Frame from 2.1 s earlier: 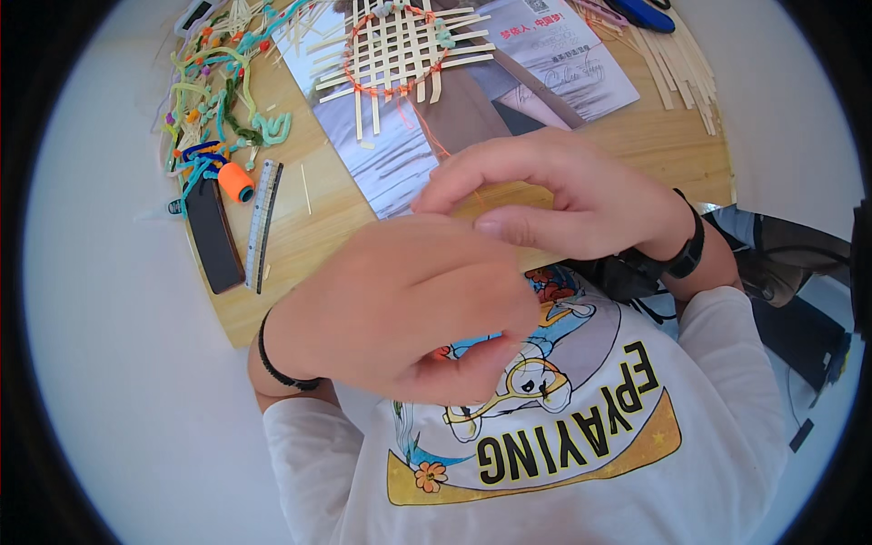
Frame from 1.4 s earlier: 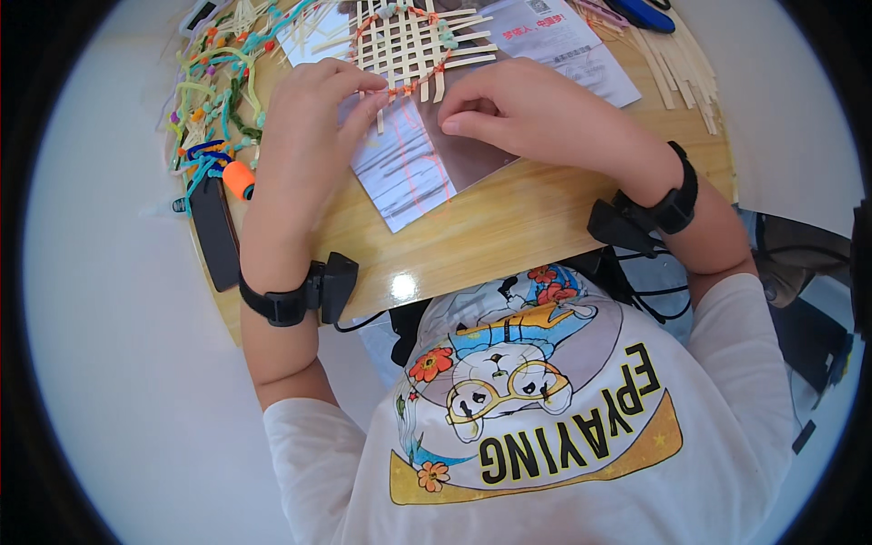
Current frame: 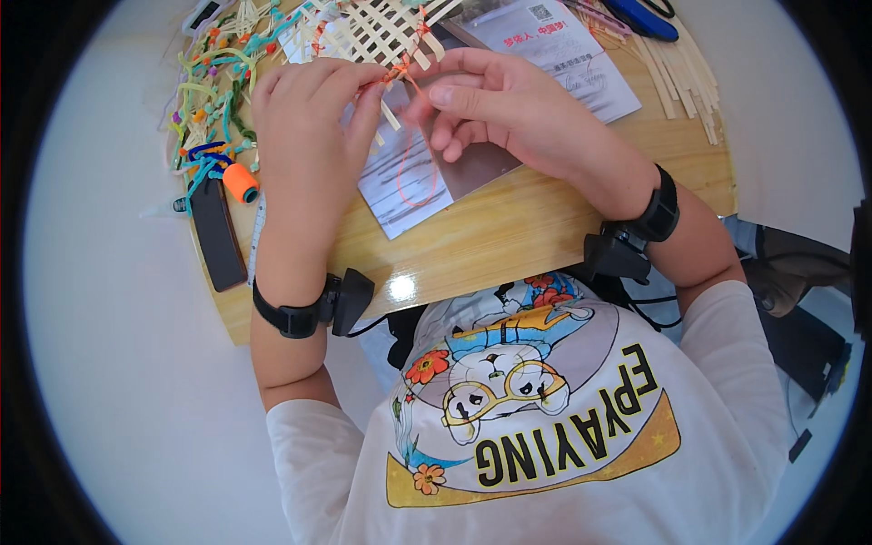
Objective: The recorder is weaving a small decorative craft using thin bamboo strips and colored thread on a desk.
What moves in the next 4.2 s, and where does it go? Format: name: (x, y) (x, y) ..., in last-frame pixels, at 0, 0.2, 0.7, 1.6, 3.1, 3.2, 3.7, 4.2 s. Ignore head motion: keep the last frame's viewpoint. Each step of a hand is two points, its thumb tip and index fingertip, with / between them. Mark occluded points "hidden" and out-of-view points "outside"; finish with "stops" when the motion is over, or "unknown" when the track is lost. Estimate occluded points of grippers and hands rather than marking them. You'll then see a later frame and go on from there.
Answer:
woven bamboo lattice with colored rim: (379, 27) (396, 37) (390, 50) (419, 47) (367, 31) (378, 37) (394, 43) (371, 32)
orange thread strand: (425, 109) (448, 133) (448, 134) (449, 130) (479, 54) (432, 95) (413, 109) (463, 68)
left hand: (375, 89)/(376, 76) (385, 97)/(386, 83) (413, 116)/(402, 89) (409, 110)/(389, 75) (348, 103)/(341, 77) (360, 109)/(347, 88) (370, 117)/(357, 93) (369, 109)/(352, 86)
right hand: (429, 93)/(418, 95) (435, 101)/(420, 106) (437, 92)/(420, 101) (441, 93)/(422, 98) (646, 3)/outside (605, 7)/outside (421, 126)/(408, 129) (530, 60)/(517, 73)

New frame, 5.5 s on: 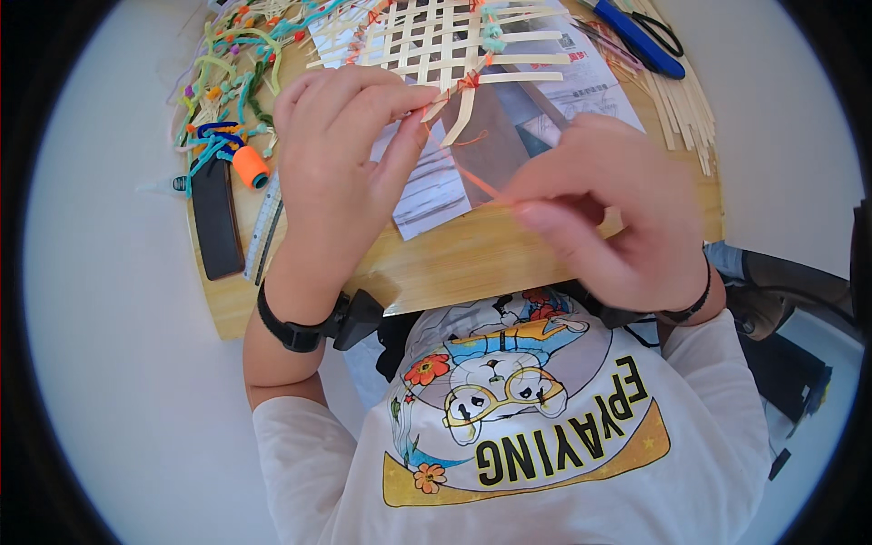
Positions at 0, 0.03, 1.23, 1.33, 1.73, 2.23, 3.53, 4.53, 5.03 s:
woven bamboo lattice with colored rim: (428, 41) (426, 42) (431, 38) (428, 38) (421, 41) (440, 64) (454, 101) (451, 110) (444, 112)
orange thread strand: (480, 183) (486, 173) (531, 97) (533, 101) (501, 138) (481, 128) (494, 114) (499, 114) (488, 114)
left hand: (420, 119)/(425, 100) (419, 118)/(424, 99) (418, 110)/(420, 96) (415, 109)/(419, 96) (410, 110)/(420, 98) (427, 116)/(438, 103) (453, 149)/(451, 135) (466, 165)/(492, 148) (470, 160)/(460, 156)
right hand: (533, 203)/(523, 201) (545, 193)/(535, 192) (620, 107)/(614, 99) (622, 117)/(614, 107) (590, 136)/(565, 100) (498, 145)/(487, 140) (507, 106)/(509, 99) (511, 112)/(519, 110) (501, 117)/(507, 112)

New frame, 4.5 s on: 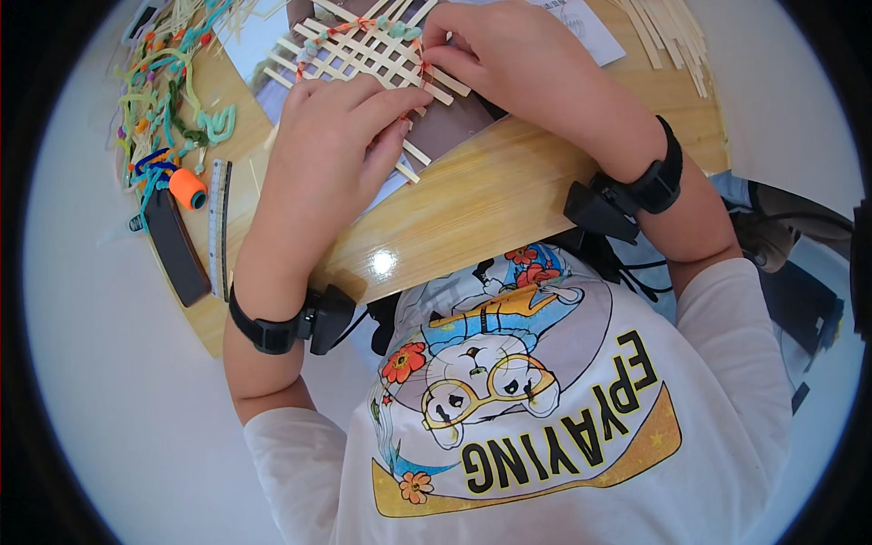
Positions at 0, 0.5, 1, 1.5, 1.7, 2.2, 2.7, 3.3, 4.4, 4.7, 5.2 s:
woven bamboo lattice with colored rim: (365, 68) (361, 73) (347, 53) (371, 47) (386, 49) (380, 32) (361, 37) (369, 30) (333, 17) (332, 7) (336, 9)
orange thread strand: (424, 57) (409, 61) (417, 49) (432, 51) (461, 84) (462, 104) hidden hidden (390, 14) outside outside
left hand: (400, 126)/(424, 99) (404, 119)/(391, 117) (396, 98)/(374, 104) (394, 114)/(378, 114) (404, 125)/(384, 123) (393, 118)/(383, 101) (395, 119)/(382, 106) (397, 114)/(395, 78) (227, 83)/(236, 46) (231, 71)/(244, 42) (239, 84)/(253, 43)
right hand: (438, 51)/(450, 47) (426, 61)/(436, 53) (447, 75)/(440, 52) (427, 64)/(419, 61) (432, 48)/(421, 52) (438, 55)/(432, 79) (421, 89)/(417, 98) (431, 39)/(420, 57) outside/(467, 20) unknown

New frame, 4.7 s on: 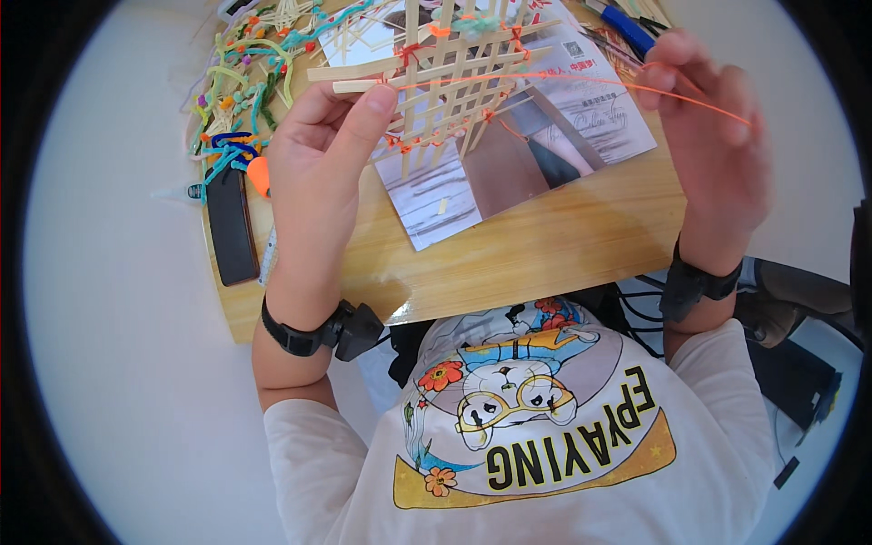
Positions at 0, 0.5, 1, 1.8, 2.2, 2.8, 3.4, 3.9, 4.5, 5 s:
woven bamboo lattice with colored rim: (461, 76) (460, 78) (458, 68) (467, 69) (465, 76) (490, 80) (470, 69) (484, 80) (487, 86) (479, 82)
orange thread strand: (572, 78) (569, 82) (581, 70) (515, 158) (471, 120) (493, 237) (446, 126) (457, 120) stops
left hand: (376, 97)/(381, 76) (376, 110)/(386, 78) (374, 114)/(385, 80) (413, 117)/(410, 93) (412, 116)/(406, 87) (410, 163)/(405, 130) (393, 126)/(394, 96) (417, 135)/(412, 101) (423, 143)/(418, 108) (430, 145)/(423, 112)
right hand: (757, 124)/(733, 144) (813, 153)/(818, 156) (772, 111)/(778, 74) (574, 125)/(558, 121) (490, 140)/(484, 115) (649, 544)/outside (483, 131)/(476, 116) (474, 133)/(482, 110) (469, 131)/(484, 119) (474, 133)/(472, 124)

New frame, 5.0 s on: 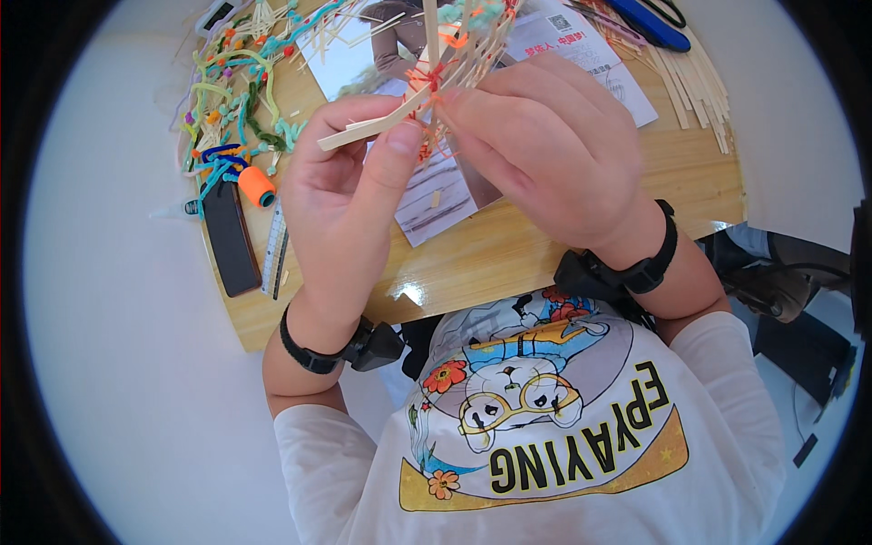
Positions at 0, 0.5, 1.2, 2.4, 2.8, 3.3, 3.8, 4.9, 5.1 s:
woven bamboo lattice with colored rim: (455, 60) (425, 49) (384, 43) (399, 118) (395, 142) (402, 120) (403, 117) stops
orange thread strand: (436, 98) (457, 143) (438, 106) (369, 109) (384, 116) (461, 90) (521, 86) (449, 129) (448, 124)
left hand: (408, 134)/(399, 100) (417, 134)/(397, 110) (403, 132)/(418, 103) (324, 105)/(341, 89) (323, 102)/(352, 88) (418, 146)/(406, 132) (436, 159)/(427, 153) stops
right hand: (458, 117)/(450, 106) (460, 114)/(454, 92) (465, 84)/(444, 99) (438, 113)/(449, 129) (464, 88)/(466, 90) (472, 24)/(454, 33) (605, 10)/(588, 14) (453, 141)/(454, 128) (452, 140)/(452, 127)

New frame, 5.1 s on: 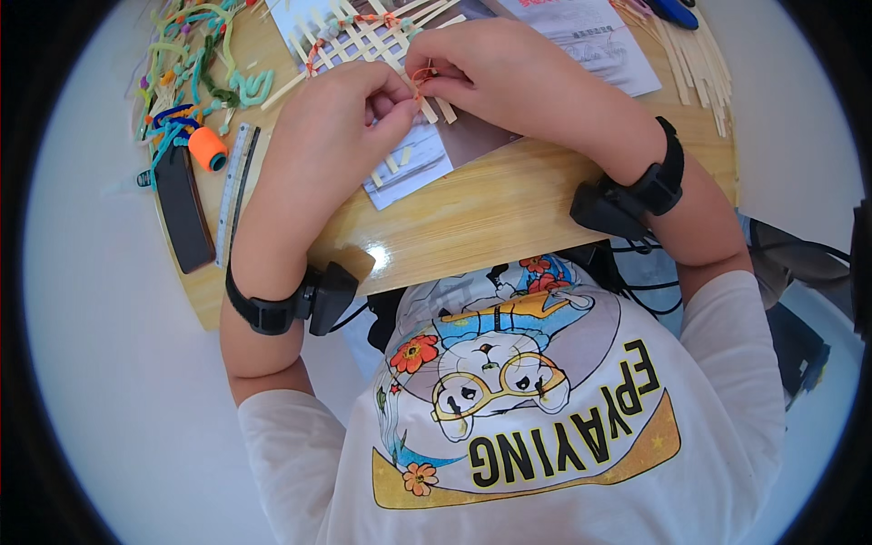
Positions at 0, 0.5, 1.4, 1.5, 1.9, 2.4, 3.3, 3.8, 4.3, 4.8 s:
woven bamboo lattice with colored rim: (368, 63) (369, 62) (354, 10) (355, 11) (365, 2) (390, 3) outside outside outside (429, 2)
orange thread strand: (425, 74) (461, 77) (455, 8) (460, 6) (453, 13) (437, 32) (429, 64) (395, 103) (449, 20) (471, 8)
left hand: (410, 109)/(400, 103) (409, 105)/(393, 100) (371, 51)/(362, 60) (371, 52)/(362, 60) (369, 53)/(358, 52) (398, 66)/(390, 56) (380, 63)/(367, 40) (366, 58)/(363, 37) (374, 60)/(344, 37) (395, 65)/(369, 25)
right hand: (429, 91)/(429, 77) (500, 76)/(505, 73) outside outside outside (441, 44)/(427, 64) (456, 82)/(442, 82) (420, 142)/(410, 124) (473, 43)/(454, 42) outside/(465, 11)

